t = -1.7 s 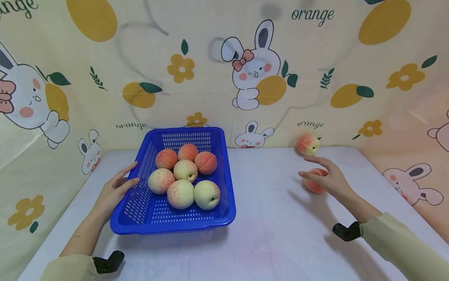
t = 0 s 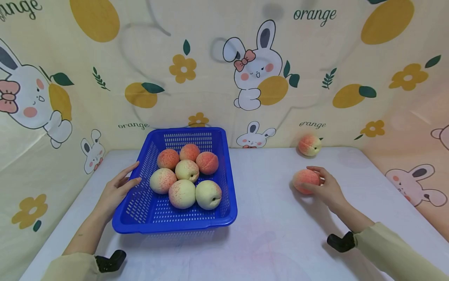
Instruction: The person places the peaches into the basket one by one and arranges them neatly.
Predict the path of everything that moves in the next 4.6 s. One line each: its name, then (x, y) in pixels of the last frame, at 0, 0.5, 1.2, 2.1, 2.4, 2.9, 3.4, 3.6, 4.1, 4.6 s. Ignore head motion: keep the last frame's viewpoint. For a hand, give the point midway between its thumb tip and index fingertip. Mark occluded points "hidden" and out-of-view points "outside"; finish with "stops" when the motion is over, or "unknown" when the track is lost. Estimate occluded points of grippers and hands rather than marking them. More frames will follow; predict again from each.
reddish-pink peach: (306, 182) (288, 178) (262, 168) (230, 156) (216, 157) (193, 168) (178, 178) (172, 185) (159, 193) (156, 208)
right hand: (307, 175) (291, 171) (265, 163) (232, 151) (217, 152) (193, 164) (177, 176) (170, 183) (158, 193) (162, 192)

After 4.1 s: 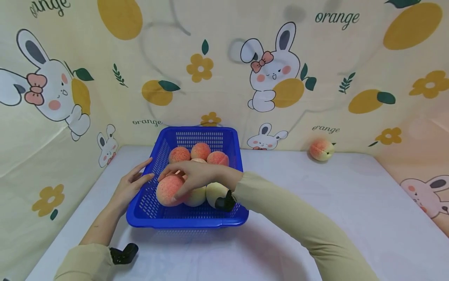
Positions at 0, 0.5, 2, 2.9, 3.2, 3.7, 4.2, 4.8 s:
reddish-pink peach: (171, 190) (168, 204) stops
right hand: (171, 190) (175, 189) (243, 143) (272, 136) (279, 136) (298, 138) (310, 139) (324, 142)

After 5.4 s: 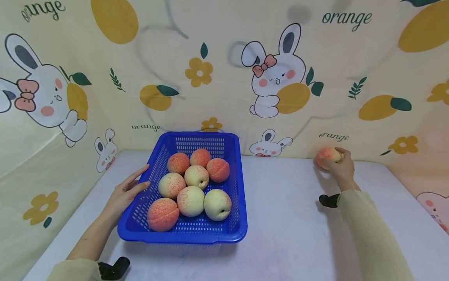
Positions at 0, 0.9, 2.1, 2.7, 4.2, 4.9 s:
pink and pale yellow peach: (328, 158) (310, 166) (282, 170) (266, 170) (212, 199) (198, 220)
right hand: (334, 152) (316, 161) (289, 166) (273, 166) (215, 197) (201, 207)

